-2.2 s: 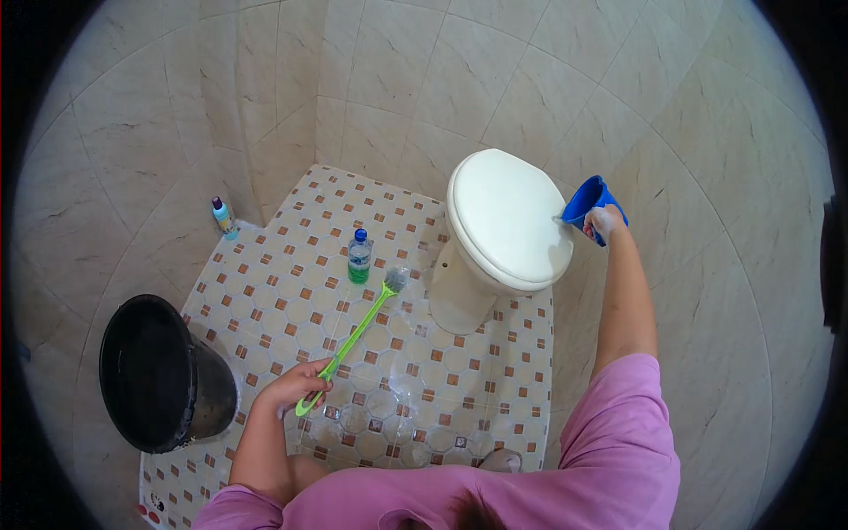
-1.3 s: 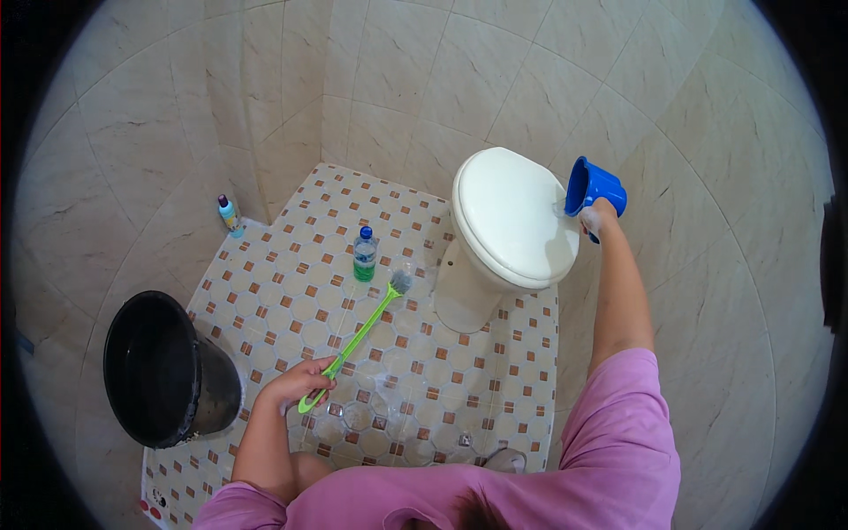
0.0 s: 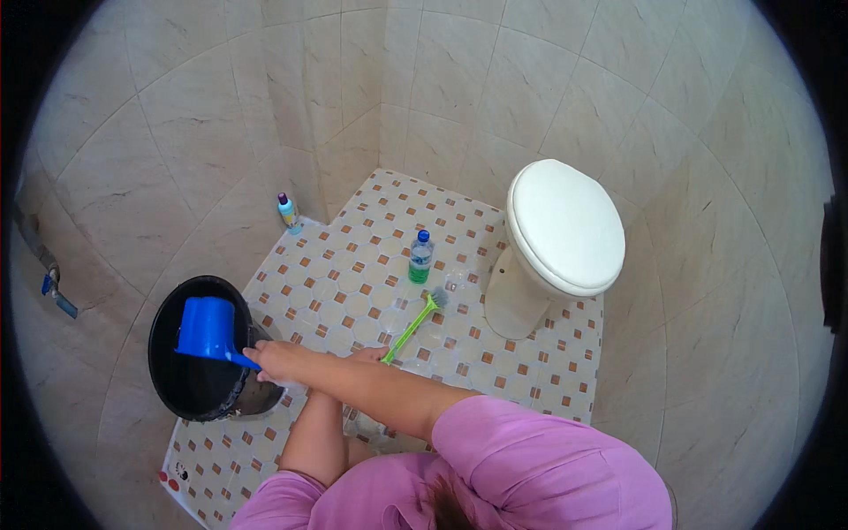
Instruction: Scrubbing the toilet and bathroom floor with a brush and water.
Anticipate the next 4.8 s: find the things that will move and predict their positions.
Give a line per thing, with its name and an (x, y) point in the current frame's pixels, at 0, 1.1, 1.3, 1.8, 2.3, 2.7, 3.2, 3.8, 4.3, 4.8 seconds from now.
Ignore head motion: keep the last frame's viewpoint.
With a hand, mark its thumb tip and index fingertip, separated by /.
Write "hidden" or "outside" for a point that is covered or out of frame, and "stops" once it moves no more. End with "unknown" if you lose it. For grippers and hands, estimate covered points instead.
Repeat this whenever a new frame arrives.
blue plastic water dipper: (208, 329) (184, 351) stops
green toilet brush: (409, 331) (413, 339) (427, 334) (480, 209) (695, 115) (697, 125) (654, 114) (627, 157) (639, 150) (631, 141)
white toilet lid: (567, 225) (582, 196) (607, 132) (598, 123) stops
left hand: (398, 366)/(407, 355) (390, 388)/(403, 385) (402, 390)/(416, 385) (473, 282)/(480, 284) (743, 156)/(742, 167) (665, 129)/(651, 131) (537, 158)/(524, 160) (556, 162)/(539, 167) (575, 151)/(559, 155) (585, 147)/(568, 153)
right hand: (262, 380)/(249, 353) (610, 231)/(612, 228) (658, 95)/(656, 85) (662, 243)/(654, 255) (697, 159)/(692, 162) (715, 149)/(716, 159) (683, 137)/(687, 153) (646, 161)/(655, 170) (669, 179)/(677, 192) (663, 168)/(670, 184)

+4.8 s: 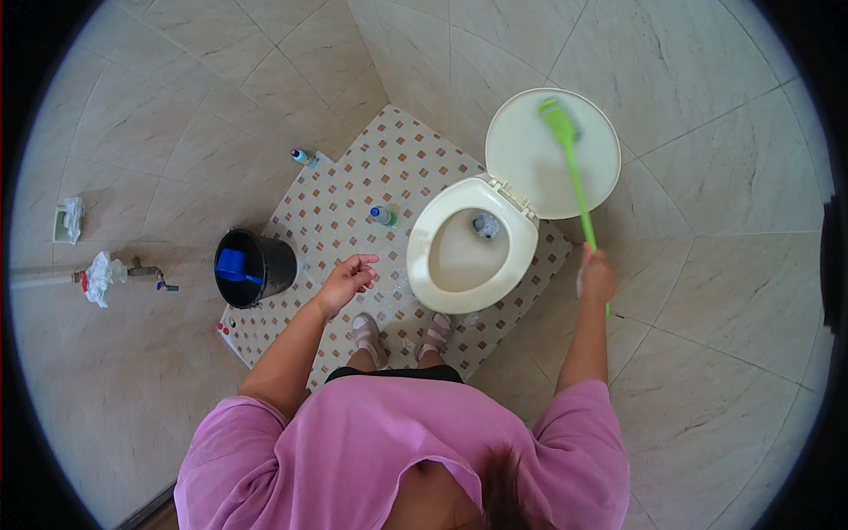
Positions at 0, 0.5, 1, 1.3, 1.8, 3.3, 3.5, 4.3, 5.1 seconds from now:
green toilet brush: (578, 195) (568, 258) (566, 243) (533, 210) (562, 270) (469, 263) (463, 260) (488, 241) (528, 304)
left hand: (373, 273)/(377, 261) (366, 278)/(371, 264) (354, 282)/(359, 268) (346, 286)/(350, 272) (328, 286)/(332, 271) (322, 305)/(324, 291) (321, 301)/(322, 289) (323, 289)/(325, 277) (331, 273)/(336, 261)
right hand: (587, 248)/(594, 264) (583, 277)/(592, 291) (578, 273)/(585, 287) (549, 235)/(556, 249) (570, 283)/(579, 296) (496, 297)/(505, 303) (498, 282)/(509, 290) (504, 283)/(514, 289) (525, 339)/(525, 352)

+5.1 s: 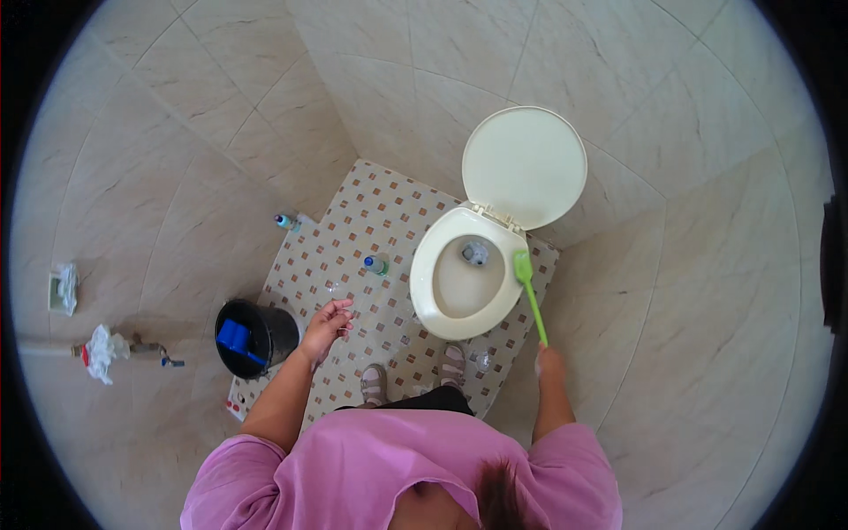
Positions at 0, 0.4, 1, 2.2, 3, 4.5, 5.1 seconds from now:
green toilet brush: (535, 310) (509, 350) (492, 354) (482, 351) (458, 381) (447, 364) (451, 326)
left hand: (348, 314)/(351, 303) (313, 325)/(319, 314) (317, 339)/(323, 330) (285, 327)/(292, 315) (302, 314)/(309, 304) (284, 328)/(290, 320) (277, 327)/(282, 318)
right hand: (541, 342)/(544, 355) (502, 386)/(505, 397) (481, 386)/(483, 398) (488, 384)/(495, 383) (461, 425)/(470, 429) (458, 405)/(467, 405) (459, 378)/(470, 378)

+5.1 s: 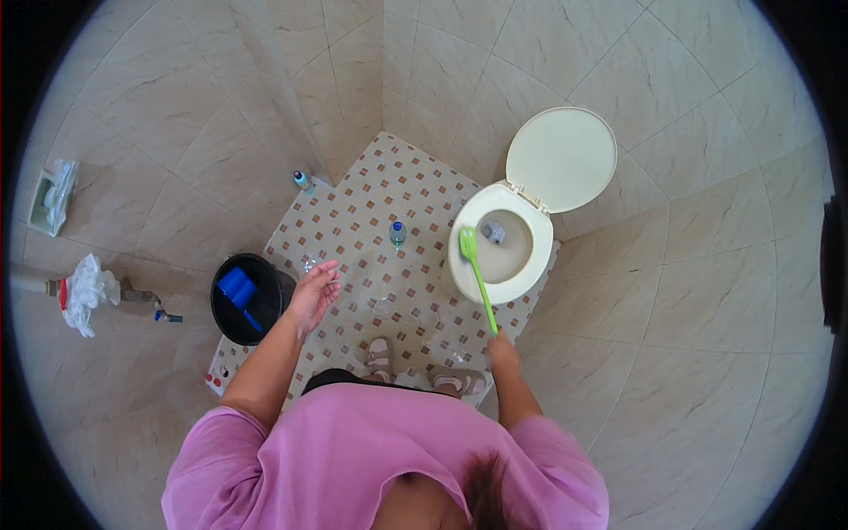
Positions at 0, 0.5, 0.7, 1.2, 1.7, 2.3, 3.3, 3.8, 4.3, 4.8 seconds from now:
green toilet brush: (484, 291) (507, 333) (525, 324) (512, 321) (550, 279) (503, 270) (514, 252) (531, 274) (484, 266) (518, 253)
left hand: (330, 273)/(335, 264) (347, 267)/(352, 258) (350, 262)/(355, 253) (338, 254)/(342, 244) (382, 271)/(381, 260) (386, 301)/(382, 290) (456, 255)/(453, 245) (535, 202)/(533, 192) (383, 191)/(388, 189) (393, 186)/(397, 188)
right hand: (491, 342)/(499, 343) (509, 376)/(515, 381) (516, 368)/(523, 372) (536, 356)/(539, 358) (560, 310)/(560, 313) (510, 290)/(513, 299) (524, 265)/(527, 274) (552, 296)/(555, 299) (494, 300)/(503, 296) (519, 276)/(524, 279)

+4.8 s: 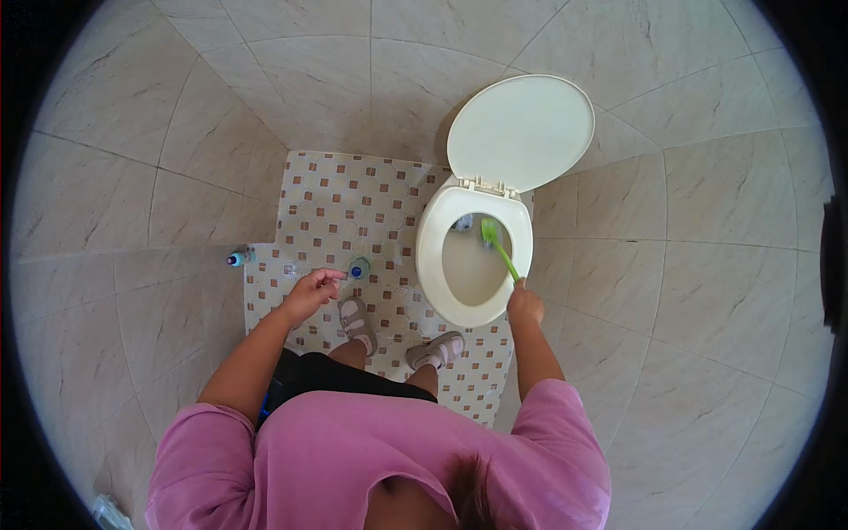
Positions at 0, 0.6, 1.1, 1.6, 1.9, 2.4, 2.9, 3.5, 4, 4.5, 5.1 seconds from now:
green toilet brush: (506, 260) (499, 297) (478, 278) (491, 274) (480, 295) (505, 302) (466, 287) (507, 292) (498, 310) (482, 311) (563, 389)
left hand: (339, 283)/(344, 276) (353, 281)/(358, 273) (357, 285)/(361, 276) (349, 288)/(355, 280) (353, 280)/(358, 270) (351, 283)/(357, 275) (342, 289)/(347, 281) (338, 287)/(344, 277) (353, 288)/(359, 277) (346, 284)/(352, 275) (403, 329)/(408, 320)
right hand: (514, 291)/(520, 287) (508, 320)/(515, 312) (486, 303)/(488, 303) (505, 295)/(510, 294) (495, 321)/(499, 307) (512, 326)/(522, 323) (473, 306)/(468, 306) (502, 328)/(508, 314) (494, 334)/(502, 321) (483, 327)/(483, 324) (546, 405)/(549, 401)

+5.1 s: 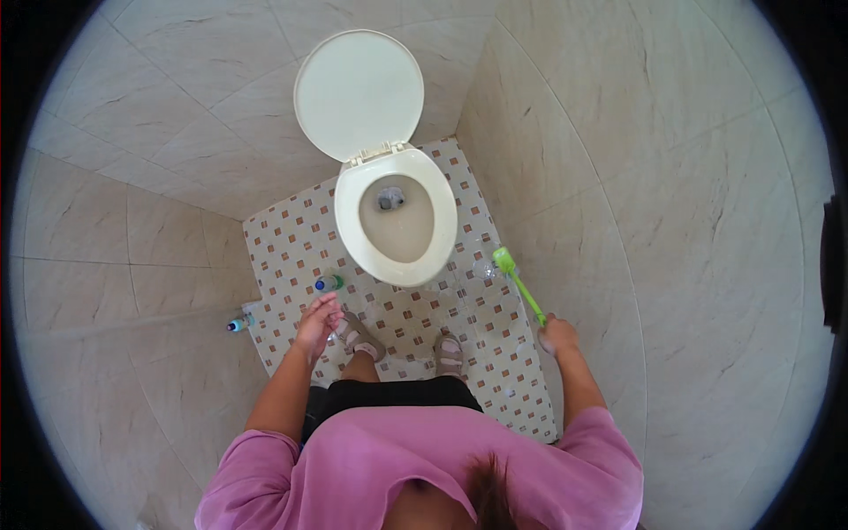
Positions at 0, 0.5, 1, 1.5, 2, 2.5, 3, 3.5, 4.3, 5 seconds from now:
blue plastic water dipper: (289, 436) (289, 436) (289, 436) (289, 436) (289, 436) (287, 439) (291, 454) (265, 422) (386, 116) (423, 150)
green toilet brush: (526, 294) (505, 294) (510, 289) (506, 296) stops
left hand: (330, 305)/(334, 297) (392, 348)/(392, 340) (375, 388)/(374, 381) (359, 461)/(357, 455) (376, 501)/(374, 496) (393, 497)/(392, 492) (372, 505)/(370, 500) (337, 484)/(335, 478) (294, 442)/(292, 434) (281, 398)/(281, 389)
right hand: (543, 326)/(548, 321) (525, 292)/(528, 290) (520, 294)/(519, 285) (372, 391)/(373, 385) (317, 447)/(318, 435) (317, 442)/(316, 432) (322, 440)/(325, 436) (330, 413)/(323, 405) (389, 101)/(392, 103) (442, 141)/(442, 143)

